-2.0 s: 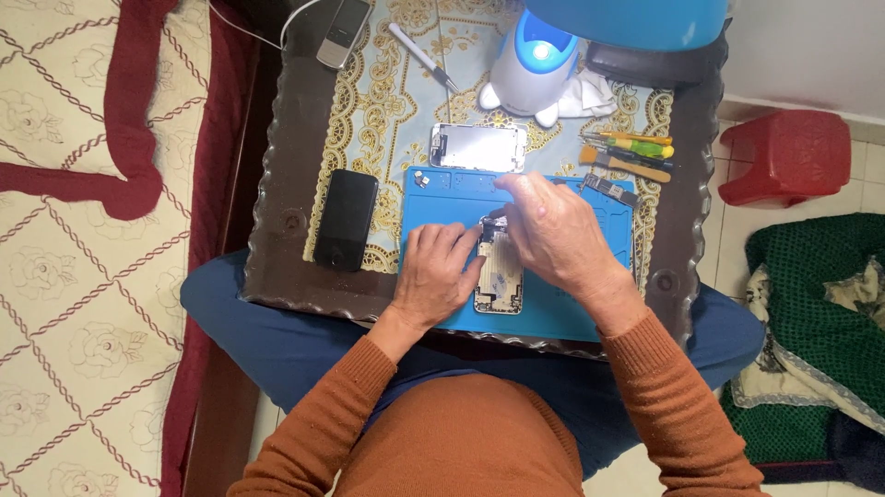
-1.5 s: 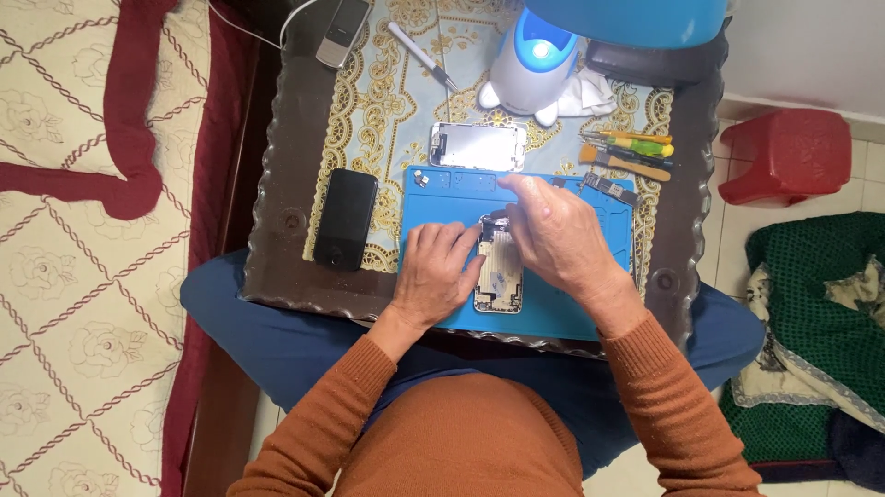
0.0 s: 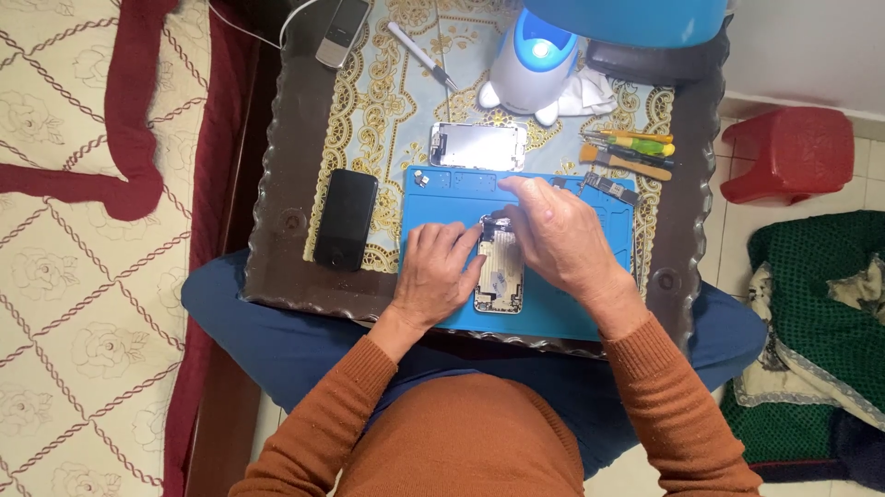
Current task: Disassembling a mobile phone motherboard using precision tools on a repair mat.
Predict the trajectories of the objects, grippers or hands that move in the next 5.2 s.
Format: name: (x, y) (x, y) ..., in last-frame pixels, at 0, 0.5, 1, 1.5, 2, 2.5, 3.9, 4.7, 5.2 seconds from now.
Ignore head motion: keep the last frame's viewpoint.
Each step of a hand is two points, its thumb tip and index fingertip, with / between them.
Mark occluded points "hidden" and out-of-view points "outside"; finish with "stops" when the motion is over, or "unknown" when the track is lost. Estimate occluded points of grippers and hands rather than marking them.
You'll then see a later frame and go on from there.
precision screwdriver: (507, 220) (508, 220) (510, 221) (520, 205) (519, 202) (516, 194) (504, 192) (589, 278) (584, 281)
left hand: (485, 255)/(482, 224) (485, 255)/(481, 224) (485, 256)/(481, 225) (486, 256)/(480, 226) (453, 211)/(446, 187) (448, 212)/(443, 192) (456, 215)/(449, 190) (474, 279)/(474, 248) (507, 321)/(502, 281)
right hand: (511, 207)/(502, 183) (517, 210)/(503, 184) (520, 209)/(504, 183) (527, 198)/(515, 176) (529, 197)/(518, 174) (526, 188)/(515, 168) (510, 190)/(502, 170) (601, 284)/(597, 278) (590, 292)/(592, 283)

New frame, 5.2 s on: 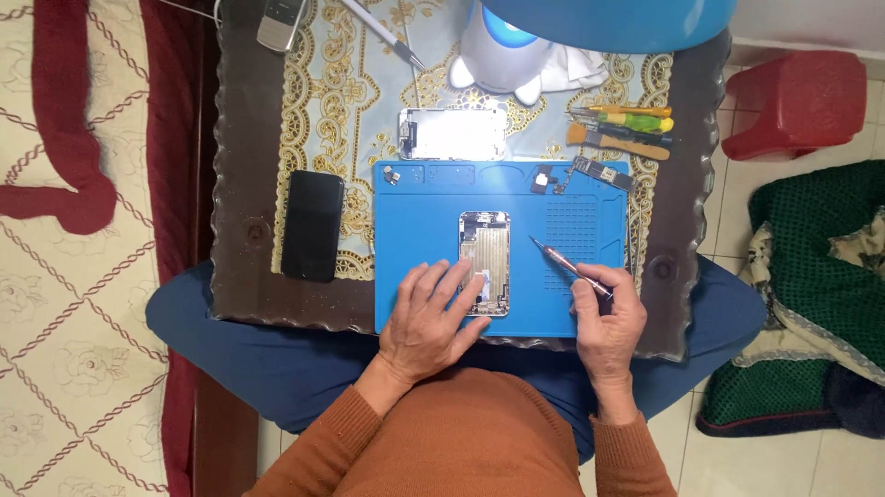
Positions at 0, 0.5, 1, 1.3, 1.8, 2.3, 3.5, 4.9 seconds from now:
precision screwdriver: (571, 268) (570, 270) (573, 282) (569, 282) (562, 281) (558, 279) (561, 279) (542, 277)
left hand: (491, 318)/(483, 276) (488, 315)/(483, 277) (484, 314)/(477, 288) (485, 310)/(475, 291) (484, 311)/(473, 296) stops
right hand: (578, 280)/(579, 269) (575, 281)/(577, 271) (598, 279)/(585, 281) (595, 280)/(585, 281) (584, 277)/(574, 275) (579, 274)/(570, 271) (565, 277)/(572, 272) (634, 243)/(648, 245)

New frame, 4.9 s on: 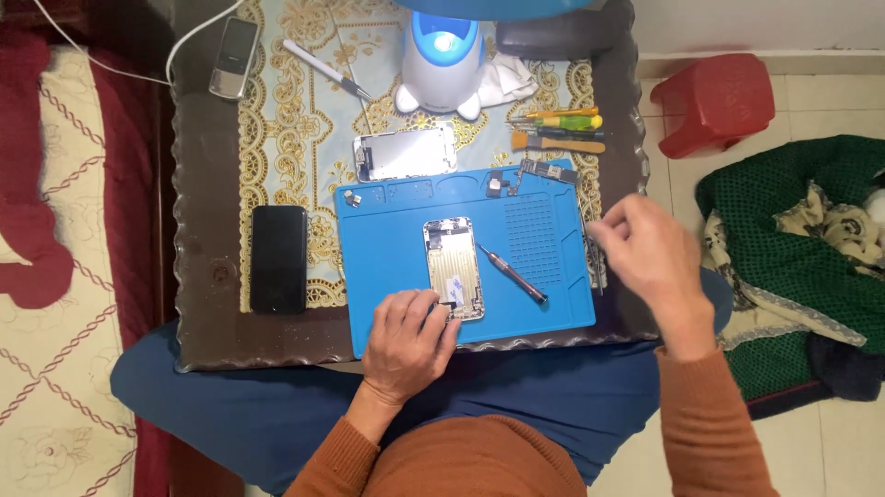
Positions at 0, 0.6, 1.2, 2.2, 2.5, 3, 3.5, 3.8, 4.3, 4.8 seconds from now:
precision screwdriver: (513, 275) (513, 275) (526, 272) (525, 273) (528, 273) (527, 271) (529, 269) stops
left hand: (458, 317)/(445, 308) (458, 317)/(443, 307) (450, 305)/(438, 295) (427, 245)/(423, 255) (448, 259)/(434, 227) (452, 263)/(436, 224) (458, 292)/(447, 250) (469, 332)/(458, 295) (465, 325)/(453, 310) (464, 322)/(449, 317)
right hand: (596, 230)/(610, 231) (557, 262)/(566, 260) (525, 278)/(535, 283) (527, 276)/(537, 279) (529, 279)/(536, 272) (533, 281)/(535, 271) (538, 280)/(539, 271) (541, 281)/(542, 272) (543, 278)/(543, 269) (546, 272)/(547, 264)

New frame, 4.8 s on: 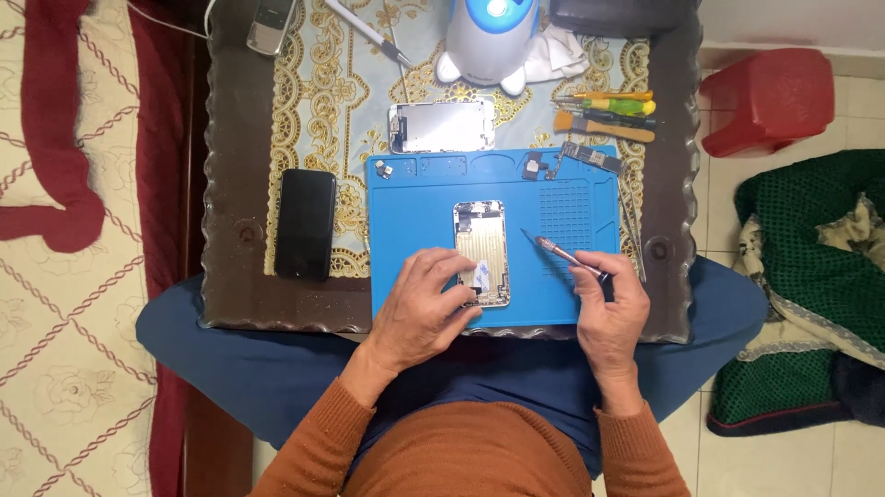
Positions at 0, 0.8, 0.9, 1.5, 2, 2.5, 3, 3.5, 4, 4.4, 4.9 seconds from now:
precision screwdriver: (564, 254) (547, 219) (547, 218) (543, 217) (541, 223) (542, 225) (538, 217) (537, 217) (525, 208) stops
right hand: (576, 263)/(578, 255) (552, 218)/(553, 216) (553, 218)/(553, 216) (546, 217)/(551, 215) (537, 223)/(550, 223) (546, 229)/(546, 227) (547, 220)/(546, 223) (546, 218)/(545, 222) (534, 199)/(546, 203) (520, 195)/(540, 197) (523, 203)/(527, 207)

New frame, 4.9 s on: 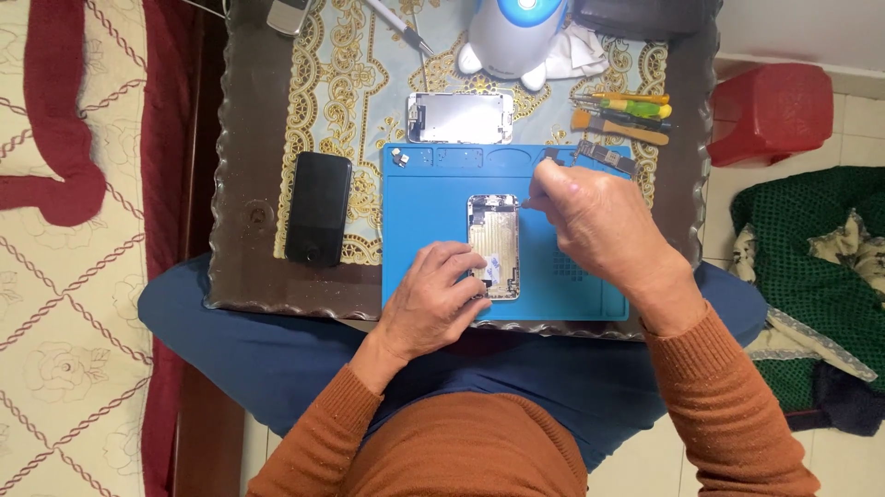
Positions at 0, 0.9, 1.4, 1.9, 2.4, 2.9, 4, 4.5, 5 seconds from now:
right hand: (538, 197)/(543, 201) (542, 189)/(542, 187) (539, 195)/(538, 185) (541, 194)/(540, 184) (543, 200)/(539, 180) (546, 201)/(539, 180) (548, 199)/(540, 178) (544, 201)/(539, 177) (555, 197)/(548, 174)

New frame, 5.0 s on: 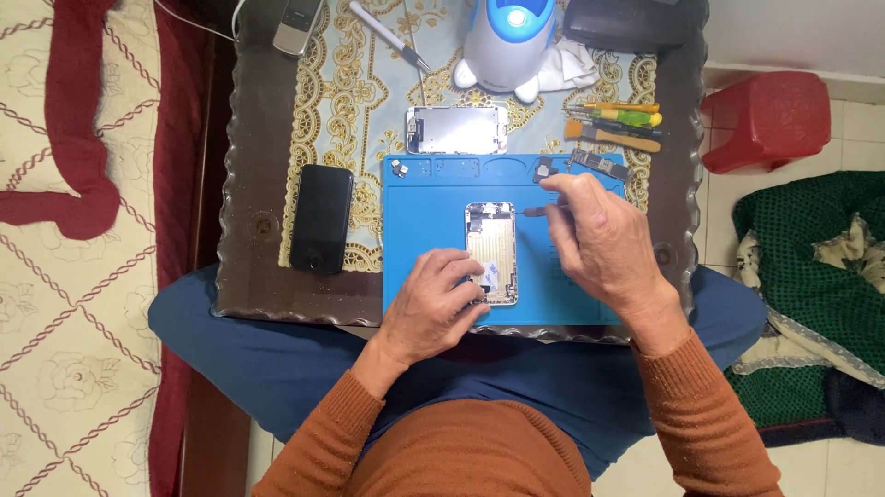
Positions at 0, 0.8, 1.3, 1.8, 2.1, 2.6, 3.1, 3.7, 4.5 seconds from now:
precision screwdriver: (545, 211) (579, 193) (575, 194) (572, 193) (580, 197) (583, 200) (553, 208) (536, 197) (529, 197)
left hand: (492, 301)/(477, 296) (489, 232)/(488, 222) (516, 196)/(515, 178) (529, 195)/(527, 167) (523, 198)/(522, 167) (505, 197)/(509, 166) (468, 237)/(468, 226) stops
right hand: (551, 204)/(545, 182) (582, 191)/(575, 184) (577, 195)/(572, 187) (573, 195)/(569, 188) (584, 199)/(578, 191) (589, 205)/(581, 195) (560, 212)/(550, 201) (540, 202)/(531, 191) (535, 202)/(525, 190)

